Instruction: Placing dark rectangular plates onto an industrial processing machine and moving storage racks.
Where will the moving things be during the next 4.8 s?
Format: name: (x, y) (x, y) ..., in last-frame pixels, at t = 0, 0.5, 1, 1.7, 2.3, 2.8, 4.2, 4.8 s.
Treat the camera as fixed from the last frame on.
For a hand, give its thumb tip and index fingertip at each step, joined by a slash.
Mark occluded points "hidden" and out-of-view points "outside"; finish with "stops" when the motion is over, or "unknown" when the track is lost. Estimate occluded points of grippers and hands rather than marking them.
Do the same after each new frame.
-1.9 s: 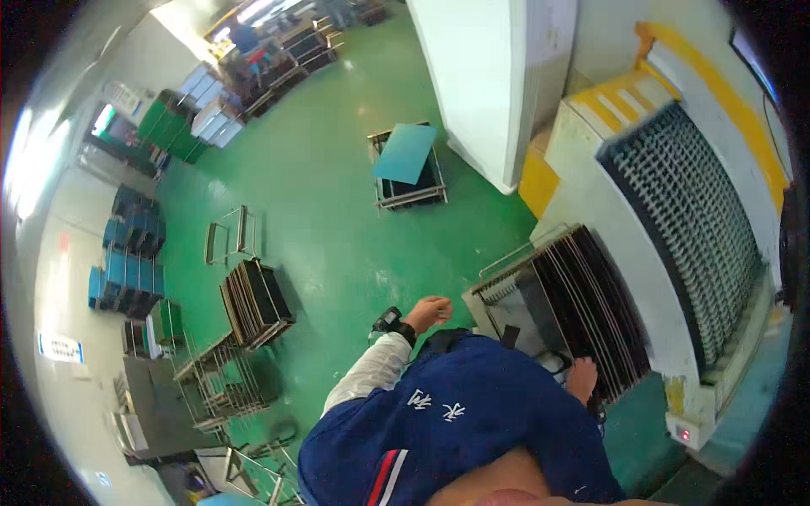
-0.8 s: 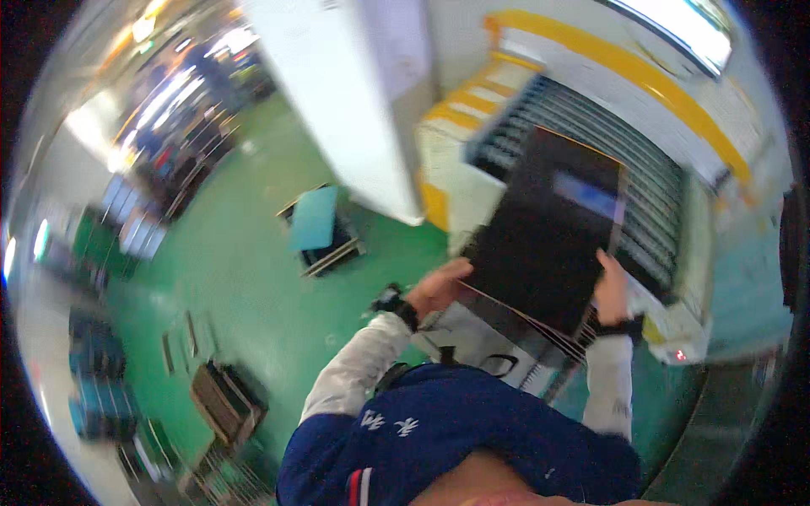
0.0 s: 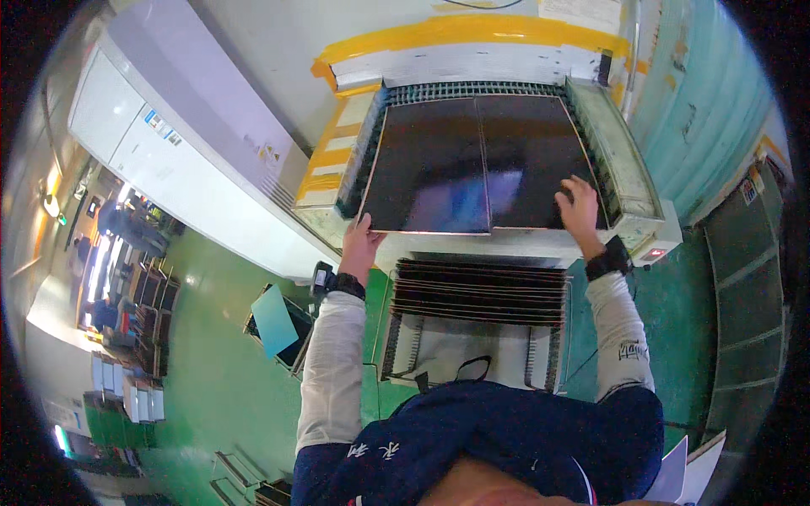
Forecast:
dark rectangular plate: (428, 164) (436, 147) (437, 127) (416, 123) stops
dark rectangular plate: (532, 158) (539, 150) (535, 139) (523, 92) stops
dark rectangular plate: hidden hidden hidden hidden hidden hidden (458, 253) (442, 266)
left hand: (366, 217)/(367, 214) (433, 220)/(416, 196) (432, 189)/(417, 168) (413, 212)/(402, 195) (404, 367)/(396, 361) (421, 381)/(415, 374) (414, 356)/(419, 348) (377, 340)/(377, 333)
right hand: (561, 195)/(567, 180) (537, 213)/(546, 189) (534, 189)/(541, 171) (527, 189)/(531, 172) (488, 337)/(481, 318) (496, 327)/(496, 318) (504, 265)/(501, 267) (505, 298)/(495, 302)

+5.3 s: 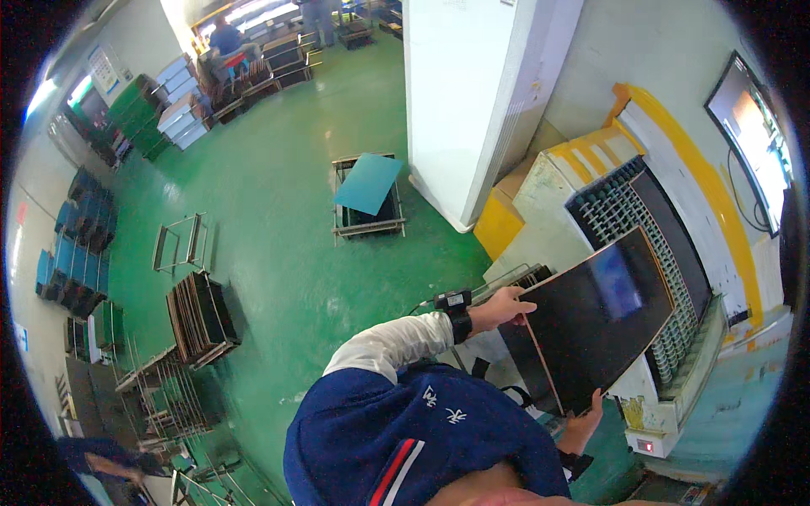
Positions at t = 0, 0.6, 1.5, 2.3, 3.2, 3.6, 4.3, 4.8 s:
dark rectangular plate: (597, 316) (670, 304) (686, 280) (683, 272) (652, 240) stops
dark rectangular plate: (538, 361) (687, 357) (721, 346) (706, 332) (685, 309) stops
left hand: (535, 304)/(532, 303) (519, 271)/(520, 268) (555, 237)/(552, 237) (548, 239)/(546, 238) (424, 328)/(423, 326) (429, 337)/(427, 337) (433, 337)/(432, 340) (438, 334)/(438, 334)
right hand: (597, 392)/(591, 382) (621, 419)/(618, 410) (633, 404)/(628, 402) (644, 392)/(637, 390) (543, 365)/(555, 350) (545, 368)/(549, 365) (543, 371)/(548, 373) (578, 374)/(584, 374)

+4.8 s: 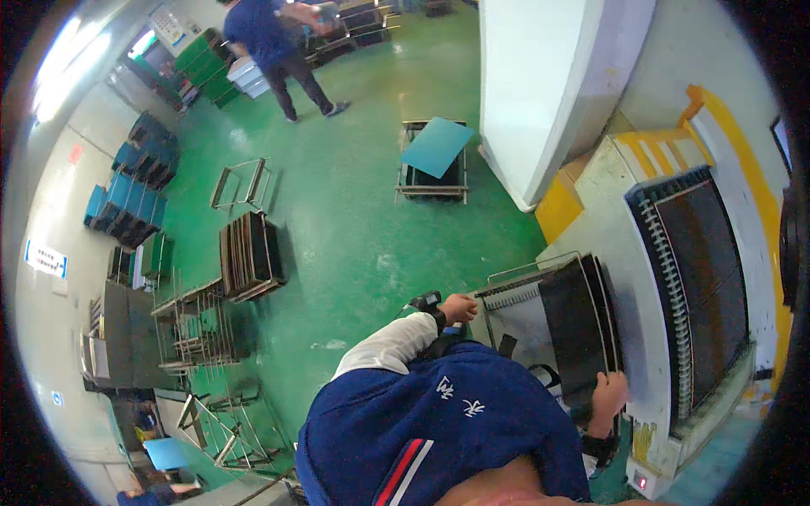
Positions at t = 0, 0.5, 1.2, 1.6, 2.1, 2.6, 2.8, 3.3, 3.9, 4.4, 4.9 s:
dark rectangular plate: (605, 329) (619, 323) hidden hidden hidden (604, 260) (631, 266) (644, 266) (658, 271) (663, 269) (670, 264)
dark rectangular plate: (592, 331) (616, 324) (745, 331) (667, 299) (612, 301) (640, 335) (646, 347) (671, 364) (684, 371) (689, 374) (694, 366)
left hand: (474, 303)/(474, 304) (494, 294)/(495, 296) (534, 296)/(536, 304) (541, 284)/(562, 290) (540, 276)/(550, 283) (549, 275)/(559, 286) (559, 264)/(572, 272) (573, 242)/(585, 252) (586, 239)/(596, 247) (593, 236)/(601, 242) (605, 231)/(611, 238)
right hand: (601, 374)/(608, 377) (620, 383)/(624, 392) (714, 434)/(726, 421) (684, 375)/(682, 364) (636, 355)/(637, 346) (627, 413)/(635, 403) (636, 411)/(639, 402) (655, 423)/(659, 409) (627, 446)/(636, 438) (632, 445)/(635, 438) (640, 438)/(642, 431)

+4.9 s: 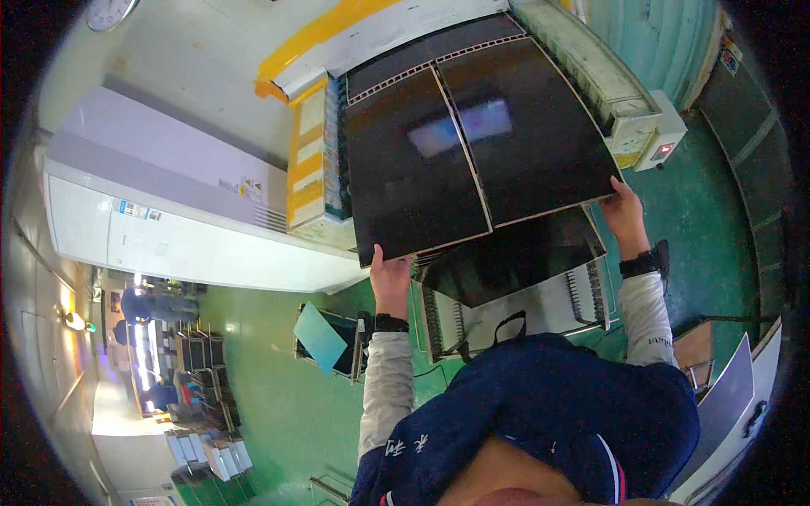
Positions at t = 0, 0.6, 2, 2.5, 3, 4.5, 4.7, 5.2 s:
dark rectangular plate: (411, 167) (406, 158) (382, 90) stops
dark rectangular plate: (526, 129) (516, 122) (476, 59) stops
dark rectangular plate: (509, 259) (509, 259) (534, 285) (506, 281) (331, 295) (466, 256) (462, 258) (449, 255)
dark rectangular plate: hidden hidden hidden hidden (502, 244) (569, 203) (571, 209) (561, 224)
left hand: (377, 246)/(387, 234) (371, 234)/(380, 224) (474, 312)/(472, 305) (442, 337)/(437, 334) (355, 387)/(350, 380) (410, 293)/(414, 280) (405, 304)/(415, 292) (423, 368)/(425, 352)
right hand: (615, 179)/(608, 175) (608, 165)/(602, 162) (585, 233)/(582, 230) (549, 209)/(547, 217) (540, 248)/(539, 240) (638, 246)/(628, 250) (631, 262)/(620, 261) (621, 279)/(612, 276)

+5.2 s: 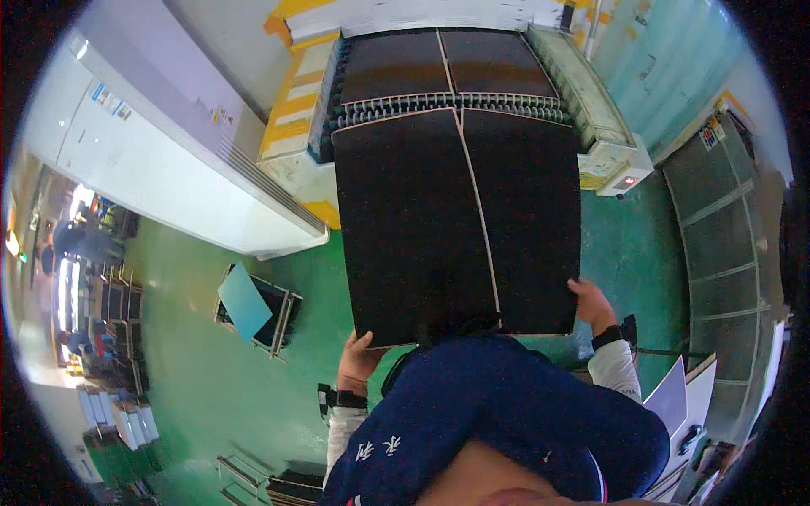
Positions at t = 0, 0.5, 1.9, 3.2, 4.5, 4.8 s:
dark rectangular plate: (411, 228) (423, 206) (427, 147) (362, 153) (357, 141) (357, 141)
dark rectangular plate: (525, 221) (551, 199) (566, 139) (495, 138) (489, 126) (480, 111)
left hand: (371, 334)/(374, 318) (361, 314)/(365, 300) (340, 250)/(348, 237) (348, 211)/(356, 206) (350, 206)/(348, 193) (355, 234)/(356, 221)
right hand: (574, 280)/(565, 277) (583, 292)/(571, 302) (571, 235)/(567, 233) (566, 201)/(555, 202) (556, 181)/(543, 179) (534, 190)/(523, 188)

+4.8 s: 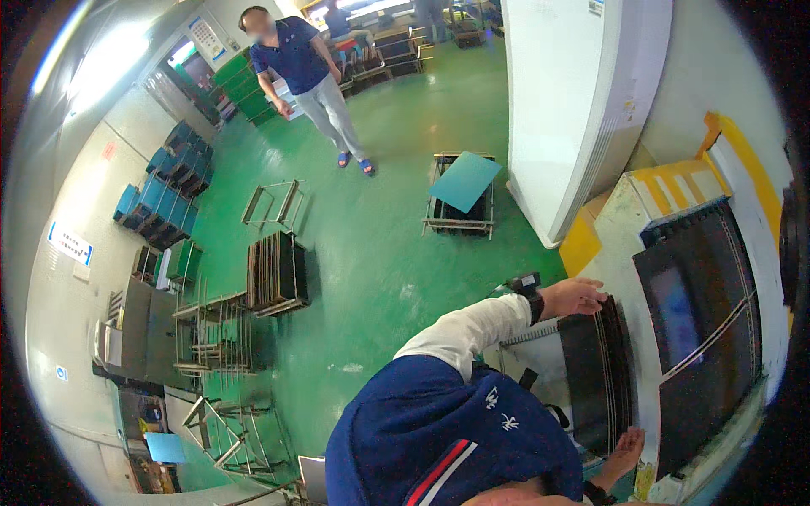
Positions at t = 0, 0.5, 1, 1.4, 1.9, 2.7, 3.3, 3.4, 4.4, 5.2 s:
dark rectangular plate: hidden (594, 367) (594, 367) (594, 367) (594, 367) (594, 367) (584, 358) (584, 358) (589, 363) (613, 370)
left hand: (592, 290)/(601, 285) (484, 316)/(489, 314) (465, 334)/(468, 330) (472, 330)/(474, 326) (467, 348)/(472, 342) (475, 370)/(479, 368) (459, 364)/(463, 364) (454, 365)/(459, 363) (467, 365)/(461, 365) (469, 358)/(468, 360)
right hand: (640, 441)/(641, 429) (605, 396)/(620, 388) (588, 405)/(607, 391) (582, 406)/(599, 392) (588, 409)/(610, 393) (590, 408)/(609, 393) (595, 402)/(601, 402) (596, 400)/(602, 400) (601, 396)/(608, 398) (630, 417)/(631, 426)

